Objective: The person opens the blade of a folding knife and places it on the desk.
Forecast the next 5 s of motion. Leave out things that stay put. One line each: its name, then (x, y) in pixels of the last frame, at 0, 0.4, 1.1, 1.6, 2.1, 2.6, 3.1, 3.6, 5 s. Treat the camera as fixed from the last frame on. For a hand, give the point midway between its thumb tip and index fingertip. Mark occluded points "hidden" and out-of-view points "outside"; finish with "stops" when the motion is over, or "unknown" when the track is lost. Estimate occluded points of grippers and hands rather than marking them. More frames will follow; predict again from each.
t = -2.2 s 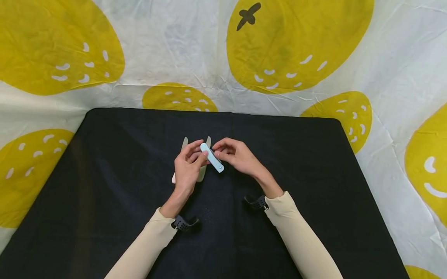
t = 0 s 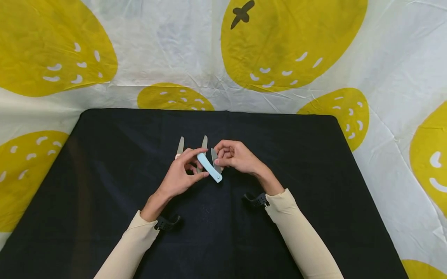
light blue folding knife: (212, 170) (213, 172) (213, 169) (214, 163) (213, 160) (214, 159) (214, 155) (213, 155) (226, 162)
left hand: (212, 163) (210, 166) (206, 166) (206, 164) (207, 162) (209, 164) (209, 164) (210, 165) (226, 177)
right hand: (218, 159) (219, 161) (224, 153) (229, 145) (233, 141) (237, 140) stops

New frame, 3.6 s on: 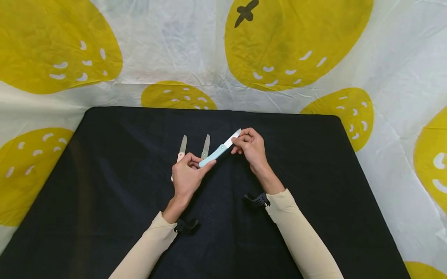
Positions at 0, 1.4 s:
light blue folding knife: (216, 153) (228, 160)
left hand: (213, 163) (228, 175)

